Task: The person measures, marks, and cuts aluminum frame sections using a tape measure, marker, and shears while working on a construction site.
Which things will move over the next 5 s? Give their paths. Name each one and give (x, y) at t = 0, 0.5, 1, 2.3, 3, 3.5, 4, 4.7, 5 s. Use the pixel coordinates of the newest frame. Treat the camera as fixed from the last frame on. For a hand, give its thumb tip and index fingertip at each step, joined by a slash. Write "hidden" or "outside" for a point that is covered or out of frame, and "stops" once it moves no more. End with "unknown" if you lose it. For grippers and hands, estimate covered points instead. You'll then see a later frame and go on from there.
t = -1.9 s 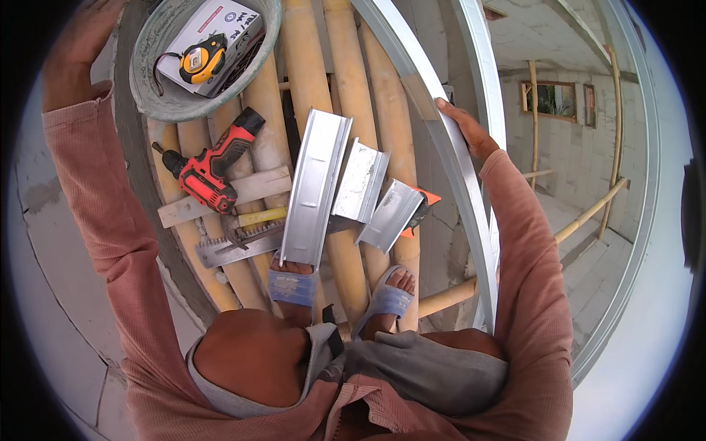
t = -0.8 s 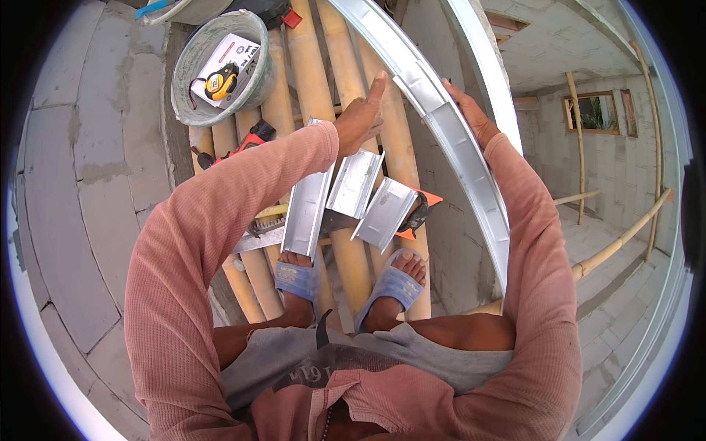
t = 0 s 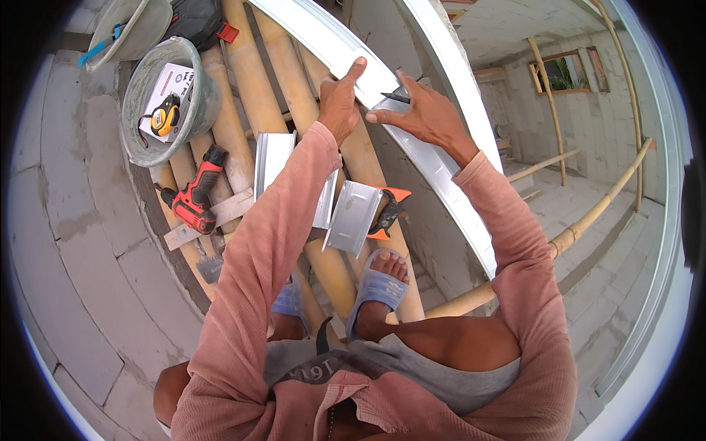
long spliced metal channel: (382, 97) (376, 101) (379, 104) (386, 92) (363, 86) (361, 89) (362, 88) (374, 89) (419, 146)
black marker: (397, 97) (406, 73) (409, 93) (417, 95) (399, 95) (396, 103) (398, 99) (222, 6) (195, 56)
left hand: (359, 58)/(353, 62) (362, 62)/(349, 63) (348, 61)/(364, 55) (352, 35)/(362, 78) (344, 67)/(320, 87) (353, 70)/(327, 75) (352, 70)/(330, 75) (359, 70)/(327, 77) (368, 71)/(337, 75)
right hand: (372, 116)/(401, 80) (383, 91)/(394, 99) (381, 118)/(397, 101) (389, 93)/(391, 103) (376, 89)/(368, 101) (371, 94)/(366, 104) (374, 91)/(374, 104) (220, 22)/(215, 22) (139, 114)/(138, 108)

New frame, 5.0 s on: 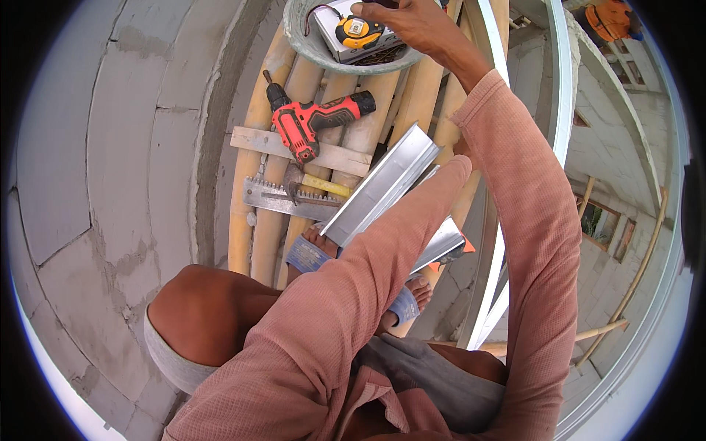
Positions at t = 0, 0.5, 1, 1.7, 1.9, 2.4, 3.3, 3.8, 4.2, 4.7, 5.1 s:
long spliced metal channel: (494, 220) (497, 165) (488, 152) (464, 126) (465, 129) (464, 133) (493, 155) (489, 211) (501, 166) stops
long metal channel: (561, 127) (561, 127) (561, 127) (514, 202) (516, 199) (539, 110) stops
black marker: (463, 35) (376, 48) stops
left hand: (505, 144)/(475, 121) (501, 143)/(468, 120) (501, 131)/(475, 113) (483, 111)/(460, 95) (484, 112)/(461, 94) (484, 115)/(456, 96) (500, 136)/(469, 116) (514, 148)/(479, 126) stops
right hand: (359, 10)/(351, 2) (452, 10)/outside (593, 224)/(588, 219) (477, 339)/(474, 338) (479, 329)/(465, 334) (455, 336)/(449, 337) (506, 331)/(507, 328) (336, 112)/(326, 104) (252, 78)/(254, 72) (257, 80)/(259, 73) (263, 79)/(264, 74)

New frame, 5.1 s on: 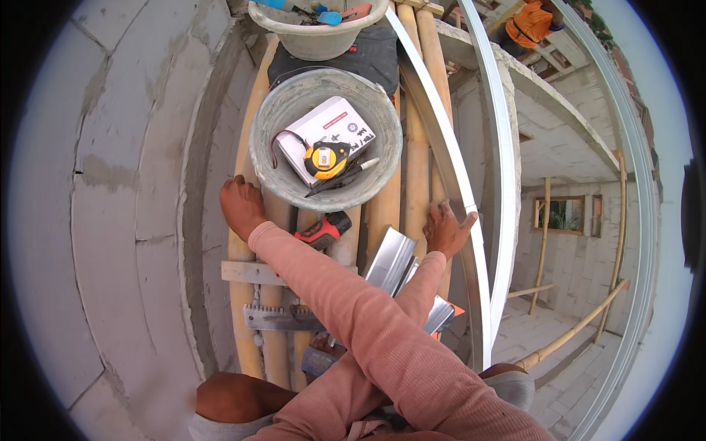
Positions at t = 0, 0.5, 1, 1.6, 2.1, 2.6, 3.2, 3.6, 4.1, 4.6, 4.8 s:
long spliced metal channel: (472, 232) (476, 228) (478, 224) (480, 228) (476, 228) (468, 229) (475, 229) (476, 229) (468, 227) (457, 224) (458, 227)
red and black cordless drill: (321, 232) (321, 232) (321, 232) (321, 232) (321, 232) (321, 232) (288, 255) (286, 255) (254, 286) (548, 291) (549, 305)
small metal screw: hidden hidden (240, 199) hidden hidden hidden hidden hidden hidden (542, 174) (523, 229)
left hand: (474, 216)/(443, 201) (477, 214)/(447, 199) (476, 213)/(446, 199) (478, 213)/(446, 199) (475, 214)/(444, 199) (473, 213)/(442, 200) (476, 213)/(444, 200) (475, 212)/(444, 198) (474, 214)/(441, 199) (460, 207)/(427, 186) (465, 212)/(424, 185)
right hand: (235, 200)/(235, 195) (243, 196)/(243, 191) (241, 210)/(251, 193) (237, 202)/(236, 198) (237, 208)/(235, 203) (239, 211)/(236, 207) (320, 253)/(294, 220) (302, 243)/(276, 221) (279, 270)/(251, 234) (516, 315)/(540, 264) (529, 320)/(530, 319)

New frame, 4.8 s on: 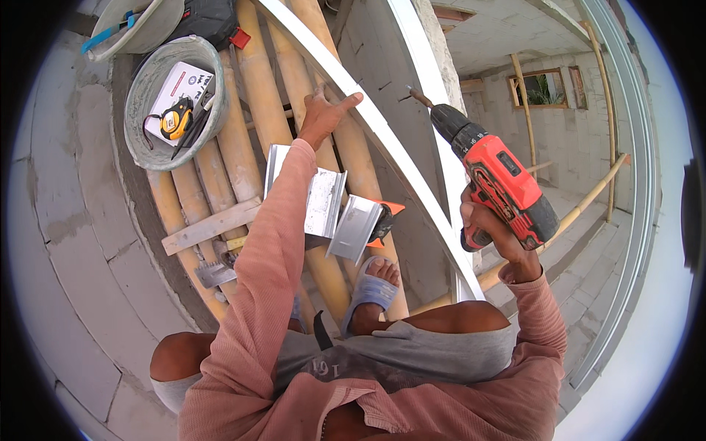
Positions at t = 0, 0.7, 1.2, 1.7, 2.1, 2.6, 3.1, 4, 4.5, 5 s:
long spliced metal channel: (370, 116) (373, 119) (377, 127) (373, 121) (376, 126) stops
red and black cordless drill: (499, 182) (447, 136) (439, 126) (441, 131) (437, 126) (441, 126) (443, 130) (438, 127) (436, 129) (431, 123)
small metal screw: (409, 88) (380, 124) (377, 122) (378, 126) (380, 127) (382, 127) (382, 126) (382, 126) stops
left hand: (363, 98)/(321, 88) (365, 100)/(312, 85) (375, 102)/(379, 94) (366, 121)/(363, 97) (349, 115)/(362, 98) (352, 115)/(365, 100) stops
right hand: (462, 207)/(467, 205) (439, 173)/(441, 177) (437, 164)/(442, 166) (433, 167)/(438, 168) (431, 165)/(435, 160) (436, 161)/(439, 160) (438, 163)/(443, 162) (436, 162)/(436, 150) (437, 160)/(438, 143) (435, 154)/(433, 136)

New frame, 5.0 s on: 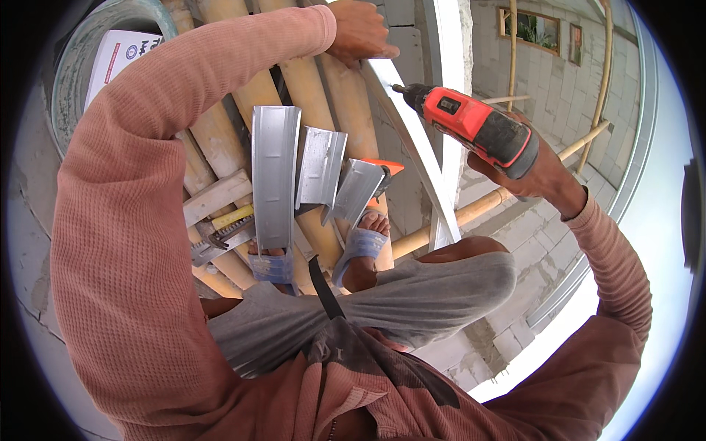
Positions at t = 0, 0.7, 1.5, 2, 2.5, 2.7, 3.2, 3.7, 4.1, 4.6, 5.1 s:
long spliced metal channel: (387, 78) (386, 79) (384, 81) (383, 81) (381, 78) (379, 70) (371, 56) (377, 59) (377, 55) (369, 65) (385, 87)
red and black cordless drill: (474, 129) (474, 128) (470, 130) (464, 132) (470, 122) (461, 127) (538, 139) (463, 156) (466, 154) (469, 176) (350, 235)
left hand: (349, 61)/(375, 47) (354, 60)/(374, 49) (355, 61)/(373, 50) (354, 59)/(370, 48) (353, 59)/(374, 48) (350, 58)/(376, 45) (344, 54)/(374, 37) (365, 82)/(420, 61) (70, 231)/(87, 238) (52, 159)/(61, 157) (362, 216)/(347, 187)
right hand: (471, 165)/(471, 140) (467, 163)/(467, 139) (476, 167)/(464, 124) (471, 163)/(453, 115) (471, 153)/(464, 111) (464, 157)/(446, 108) (499, 170)/(500, 134) (443, 150)/(445, 125) (451, 153)/(450, 126) (450, 172)/(451, 145) (369, 246)/(381, 211)

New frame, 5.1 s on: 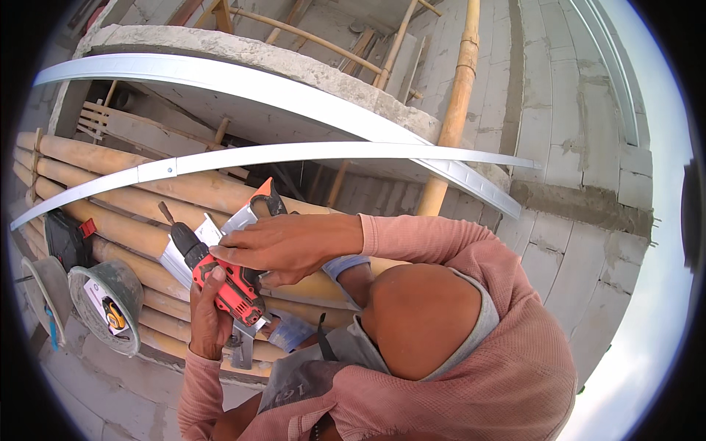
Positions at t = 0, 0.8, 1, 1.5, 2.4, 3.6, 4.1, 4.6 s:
red and black cordless drill: (228, 287) (248, 307) (249, 306) (250, 296) (256, 333) (258, 308) (263, 302) (280, 258)
small metal screw: hidden hidden hidden (235, 190) (252, 253) hidden hidden (176, 181)
left hand: (210, 269)/(218, 249) (261, 317)/(245, 286) (263, 319)/(248, 289) (263, 313)/(251, 277) (269, 351)/(274, 311) (97, 255)/(118, 241) (129, 242)/(142, 235) (145, 189)/(110, 158)
right hand: (267, 278)/(221, 250) (434, 119)/(434, 120) (427, 103)/(427, 100) (240, 189)/(233, 185) (269, 248)/(222, 249) (267, 293)/(223, 272) (267, 286)/(234, 266) (273, 252)/(240, 214)

